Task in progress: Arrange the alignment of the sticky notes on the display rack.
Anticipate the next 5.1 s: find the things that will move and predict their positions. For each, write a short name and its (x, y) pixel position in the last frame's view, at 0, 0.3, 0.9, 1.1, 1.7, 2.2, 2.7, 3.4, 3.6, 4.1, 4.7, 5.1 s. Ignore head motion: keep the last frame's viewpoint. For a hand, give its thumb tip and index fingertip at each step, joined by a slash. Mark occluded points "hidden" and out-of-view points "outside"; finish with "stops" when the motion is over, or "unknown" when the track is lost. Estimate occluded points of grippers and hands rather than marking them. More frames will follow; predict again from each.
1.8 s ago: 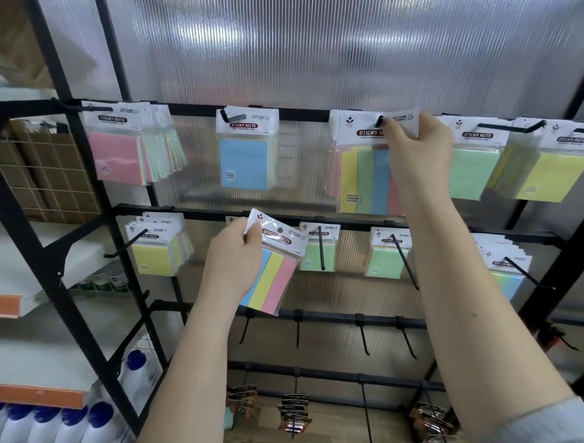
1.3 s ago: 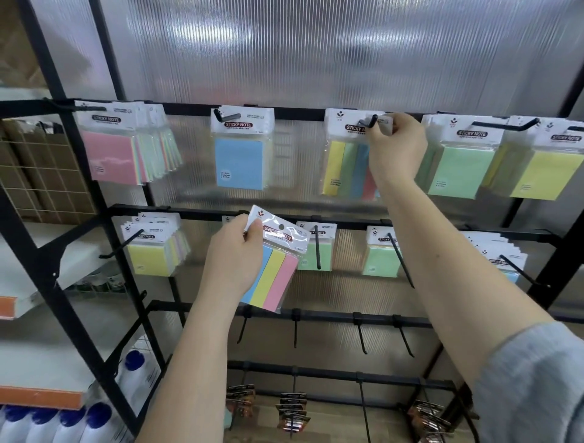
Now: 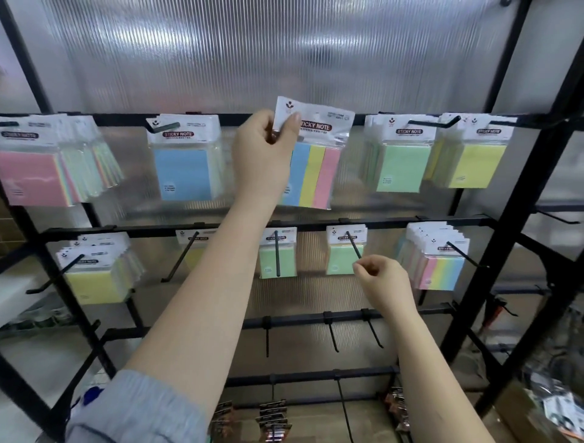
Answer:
striped sticky note pack: (308, 153) (307, 167) (306, 161) stops
green sticky note pack: (345, 249) (345, 249) (345, 249) (345, 249) (346, 249) (346, 251) (354, 268) (376, 295) (381, 305) (387, 307) (436, 236) (481, 154)
green sticky note pack: (277, 253) (277, 253) (277, 253) (277, 253) (277, 253) (277, 253) (277, 253) (280, 255) (284, 257) (278, 294) (306, 283) (333, 276)
left hand: (295, 111)/(282, 147) (291, 124)/(290, 143) (291, 125)/(282, 134) (273, 138)/(272, 144) (258, 242)/(262, 246) (256, 259)/(262, 261) (258, 252)/(260, 252) (269, 245)/(267, 250) (276, 247)/(278, 251) (265, 257)/(268, 272) (290, 242)/(293, 263) (311, 237)/(317, 259)
right hand: (359, 263)/(353, 265) (358, 264)/(352, 265) (360, 258)/(354, 261) (363, 252)/(357, 255) (361, 237)/(361, 249) (356, 239)/(367, 246) (369, 245)/(372, 257) (390, 258)/(388, 279) (394, 264)/(394, 285) (404, 266)/(410, 301) (458, 196)/(462, 238) (471, 96)/(488, 116)

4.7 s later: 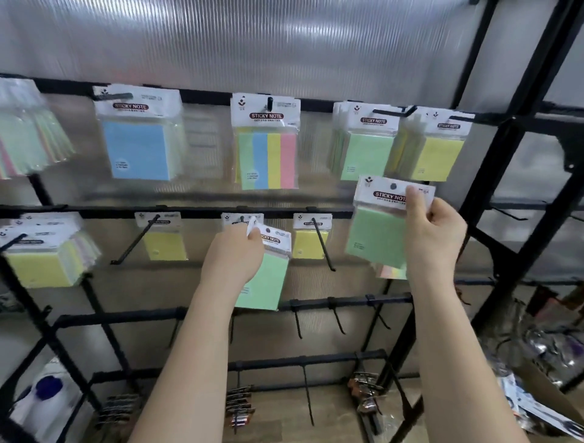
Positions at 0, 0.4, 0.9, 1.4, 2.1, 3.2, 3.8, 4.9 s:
green sticky note pack: (388, 222) (424, 141) (428, 142) (436, 144) (404, 152) (425, 158) hidden hidden
green sticky note pack: (264, 268) (292, 261) (290, 260) (299, 261) (308, 255) (385, 163) (391, 146) (383, 156)
left hand: (250, 226)/(250, 247) (270, 221)/(275, 244) (268, 219)/(268, 243) (280, 219)/(280, 242) (287, 212)/(285, 235) (382, 128)/(385, 153) (407, 101)/(392, 124) (394, 113)/(391, 136)
right hand: (412, 185)/(414, 226) (426, 85)/(440, 106) (431, 92)/(437, 96) (419, 86)/(436, 93) (390, 101)/(398, 103) (416, 219)/(407, 219) (424, 232)/(414, 233) (427, 228)/(426, 229)

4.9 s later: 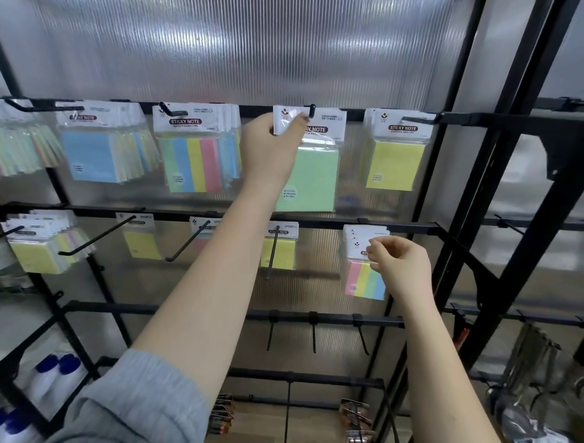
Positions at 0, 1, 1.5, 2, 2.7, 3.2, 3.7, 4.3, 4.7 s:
striped sticky note pack: (367, 271) (368, 272) (366, 273) (367, 284) (392, 299) (404, 298) (380, 287) (409, 289) (450, 299)
yellow sticky note pack: (280, 246) (280, 246) (280, 246) (280, 246) (281, 244) (279, 251) (257, 305) (298, 265) (388, 176)
left hand: (306, 114)/(293, 138) (266, 188)/(265, 195) (257, 237)/(258, 241) (262, 229)/(251, 231) (272, 240)/(260, 243) (267, 236)/(270, 243) (256, 263)/(256, 280) (308, 223)/(295, 236) (395, 122)/(394, 117)
right hand: (375, 242)/(368, 243) (387, 260)/(393, 258) (377, 262)/(395, 266) (386, 269)/(380, 284) (432, 271)/(428, 294) (442, 264)/(428, 286) (410, 253)/(403, 276) (437, 248)/(432, 285) (482, 253)/(475, 295)

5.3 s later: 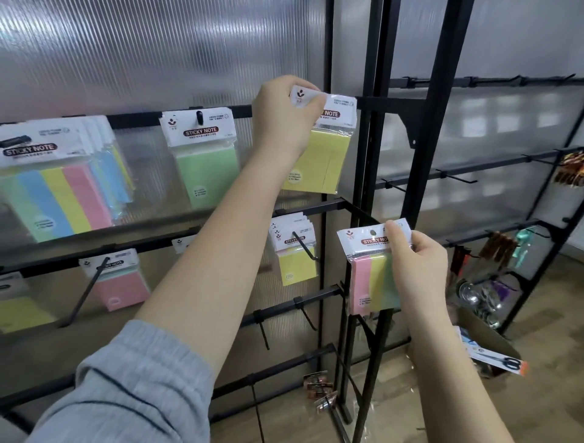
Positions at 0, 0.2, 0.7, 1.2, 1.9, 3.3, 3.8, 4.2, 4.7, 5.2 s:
striped sticky note pack: (375, 269) (374, 268) (375, 266) (378, 254) (313, 257) (20, 183) (42, 182) (53, 181) (55, 183) (49, 184)
yellow sticky note pack: (318, 142) (318, 146) (317, 154) (303, 142) (296, 145) stops
left hand: (320, 96)/(319, 96) (320, 96)/(321, 100) (313, 102)/(319, 104) (289, 103)/(286, 105) (179, 102)/(193, 98) (2, 310)/(14, 303) outside/(8, 300) outside/(3, 301) outside outside
right hand: (392, 222)/(392, 255) (391, 223)/(388, 254) (389, 219)/(388, 249) (388, 207)/(390, 240) (328, 217)/(329, 247) (3, 132)/outside (1, 127)/outside (5, 131)/(40, 143) (41, 133)/(63, 156) (72, 217)/(74, 213)

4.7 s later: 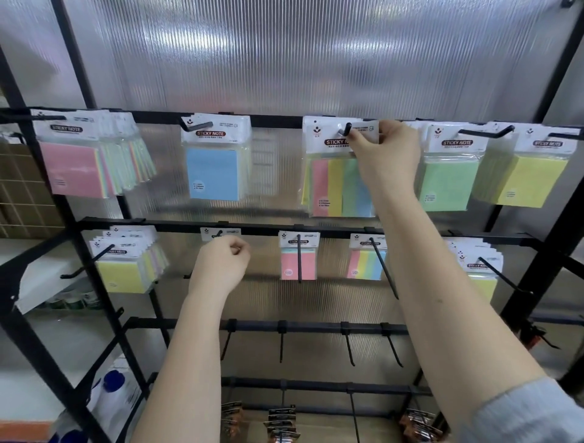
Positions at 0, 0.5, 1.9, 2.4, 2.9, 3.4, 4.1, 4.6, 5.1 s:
pink sticky note pack: (299, 256) (299, 256) (292, 263) (299, 296) (310, 299) (283, 280) (272, 299) (262, 278) (102, 196)
yellow sticky note pack: (221, 234) (221, 234) (221, 234) (221, 234) (221, 234) (225, 252) (193, 289) (141, 291) (9, 257)
left hand: (244, 241)/(247, 240) (230, 235)/(235, 235) (177, 253)/(186, 254) (186, 258)/(195, 257) (195, 253)/(199, 252) (210, 238)/(204, 253) (177, 255)/(175, 273) (129, 243)/(125, 267) outside
right hand: (349, 128)/(372, 148) (345, 198)/(344, 194) (303, 251)/(302, 251) (318, 268)/(319, 289) (325, 255)/(324, 283) (304, 237)/(305, 268) (295, 255)/(297, 287) (280, 240)/(285, 268) (94, 164)/(110, 171)

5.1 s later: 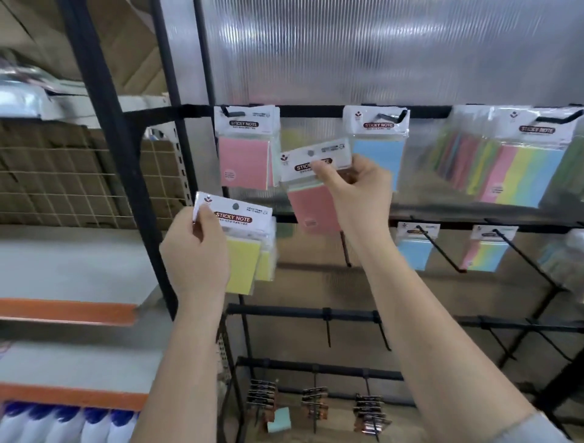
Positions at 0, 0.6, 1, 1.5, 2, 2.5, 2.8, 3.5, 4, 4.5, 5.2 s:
pink sticky note pack: (318, 187) (235, 145) (235, 150) (230, 153) (239, 150) (243, 148) (243, 148) hidden hidden hidden hidden
yellow sticky note pack: (229, 244) (170, 227) (169, 222) (160, 225) (167, 230) (227, 225) (331, 234) outside outside outside outside
left hand: (200, 203)/(215, 225) (139, 191)/(156, 217) (139, 187)/(156, 211) (131, 191)/(148, 215) (139, 193)/(159, 212) (202, 183)/(214, 204) (304, 190)/(306, 225) outside outside outside outside
right hand: (311, 157)/(317, 163) (235, 104)/(236, 125) (238, 109)/(238, 131) (238, 113)/(241, 132) (251, 115)/(266, 129) (347, 153)/(338, 162) (472, 228)/(461, 244) outside outside outside outside

